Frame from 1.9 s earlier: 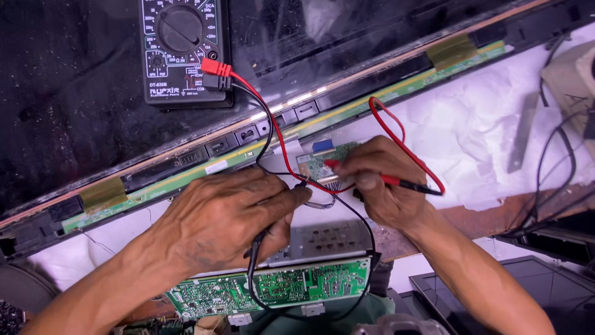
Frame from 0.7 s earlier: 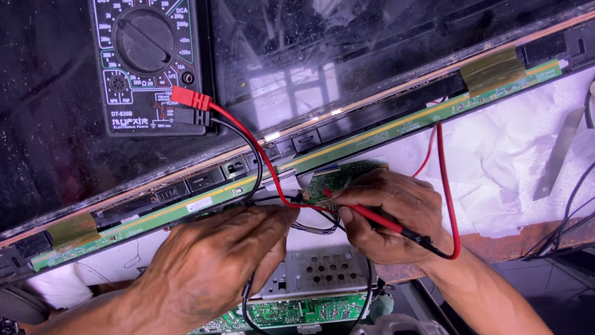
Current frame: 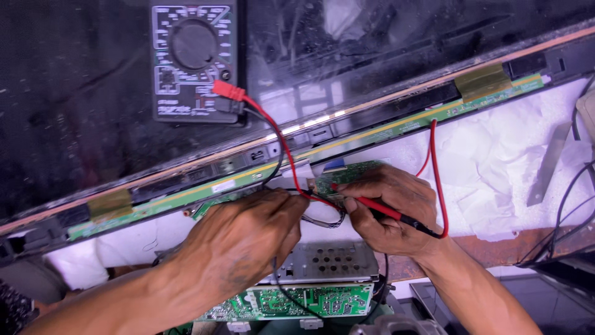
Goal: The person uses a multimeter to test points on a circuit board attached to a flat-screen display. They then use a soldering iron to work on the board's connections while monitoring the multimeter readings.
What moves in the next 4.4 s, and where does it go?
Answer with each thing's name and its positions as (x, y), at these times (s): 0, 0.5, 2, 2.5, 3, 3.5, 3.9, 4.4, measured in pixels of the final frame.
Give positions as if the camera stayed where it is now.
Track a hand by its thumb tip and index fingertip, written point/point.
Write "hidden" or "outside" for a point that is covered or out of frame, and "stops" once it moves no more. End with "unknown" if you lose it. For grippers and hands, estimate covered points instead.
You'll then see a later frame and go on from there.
red multimeter probe: (374, 205) (377, 206) (416, 194) (419, 190) (404, 191) stops
black multimeter probe: (289, 220) (306, 210) (300, 204) (303, 203) (304, 202) (304, 202) (304, 202) (309, 192)
left hand: (293, 224)/(298, 217) (278, 228)/(300, 217) (269, 243)/(305, 209) (277, 245)/(307, 211) (280, 241)/(305, 213) (278, 244)/(305, 210) (280, 243)/(306, 212) (279, 229)/(311, 210)
right hand: (353, 200)/(344, 196) (354, 204)/(349, 196) (396, 188)/(386, 187) (397, 181)/(390, 187) (384, 179)/(374, 181) (381, 181)/(371, 180) (382, 180)/(372, 179) (385, 192)/(374, 180)

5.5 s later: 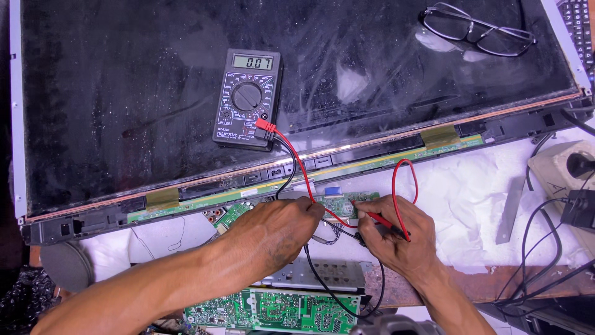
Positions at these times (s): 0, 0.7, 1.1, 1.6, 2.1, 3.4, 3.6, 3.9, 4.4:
red multimeter probe: (379, 220) (383, 222) (385, 223) (386, 219) (383, 217) (336, 234) (304, 241) (278, 234) (248, 232)
black multimeter probe: (311, 212) (309, 210) (309, 213) (305, 221) (306, 221) (212, 250) (219, 253) (216, 249) (216, 244)
left hand: (278, 239)/(306, 230) (277, 235)/(304, 228) (273, 243)/(309, 225) (278, 250)/(307, 223) (279, 251)/(307, 225) (211, 254)/(220, 249) (210, 268)/(229, 261) (205, 271)/(223, 258) (208, 273)/(221, 252)
right hand: (365, 217)/(358, 212) (365, 216)/(366, 213) (371, 216)/(364, 213) (370, 209)/(364, 207) (367, 208)/(362, 206) (313, 228)/(318, 223) (282, 246)/(281, 233) (254, 243)/(255, 234) (243, 257)/(238, 240)

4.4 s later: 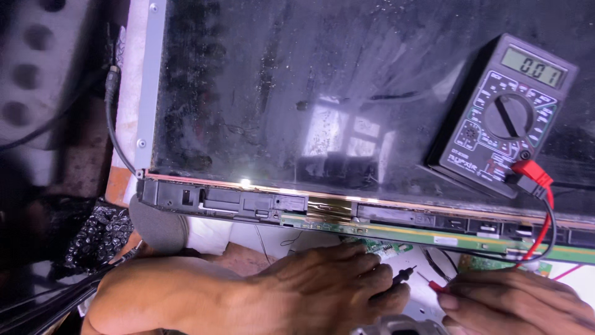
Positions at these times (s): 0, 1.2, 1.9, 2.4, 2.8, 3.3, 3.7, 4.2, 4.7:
red multimeter probe: (456, 300) (446, 266) stops
black multimeter probe: (388, 287) (374, 274) (362, 266) (361, 262) (359, 261) (359, 260) stops
left hand: (384, 326)/(394, 300) (361, 313)/(381, 283) (354, 306)/(370, 273) (351, 305)/(371, 267) (347, 304)/(367, 266) (346, 303)/(366, 264) (345, 298)/(364, 263) stops
right hand: (446, 331)/(436, 303) (436, 263)/(426, 240) (432, 254)/(423, 240) (437, 256)/(423, 238) (435, 254)/(423, 238) (435, 253)/(422, 240) (432, 249)/(423, 238) stops

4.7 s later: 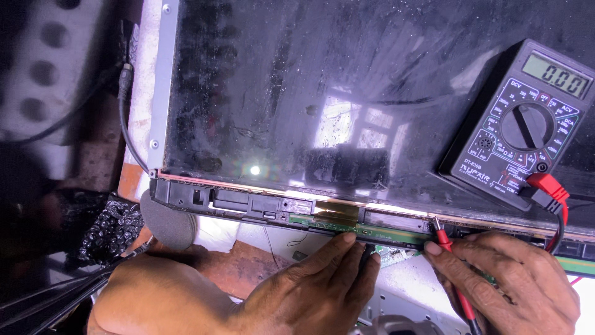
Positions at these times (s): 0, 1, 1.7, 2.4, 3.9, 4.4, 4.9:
red multimeter probe: (456, 274) (457, 274) (456, 272) (454, 276) outside stops
black multimeter probe: (364, 261) (364, 260) (364, 259) (363, 257) (499, 251) (505, 262) (523, 292)
left hand: (354, 302)/(372, 264) (355, 304)/(371, 265) (354, 304)/(372, 265) (348, 302)/(375, 265) outside outside outside
right hand: (443, 257)/(433, 245) (439, 258)/(432, 246) (444, 265)/(433, 247) (448, 278)/(441, 257) outside outside outside

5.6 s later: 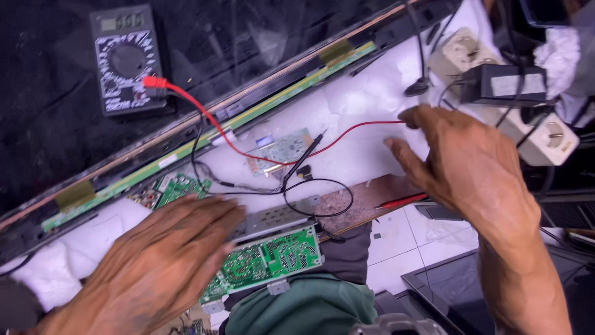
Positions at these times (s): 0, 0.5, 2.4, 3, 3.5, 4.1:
left hand: (229, 255)/(245, 217) (258, 294)/(270, 269) unknown
right hand: (394, 150)/(415, 133) (370, 188)/(385, 165) (351, 211)/(340, 179) (458, 164)/(435, 141) outside outside

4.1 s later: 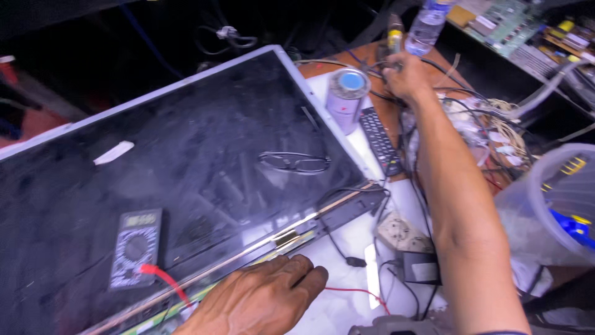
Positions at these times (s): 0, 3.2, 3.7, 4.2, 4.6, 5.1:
soldering iron with clear green handle and yellow collar: (394, 42) hidden hidden (248, 324) (179, 332) (182, 332)
left hand: (314, 319)/(313, 294) outside outside outside outside outside

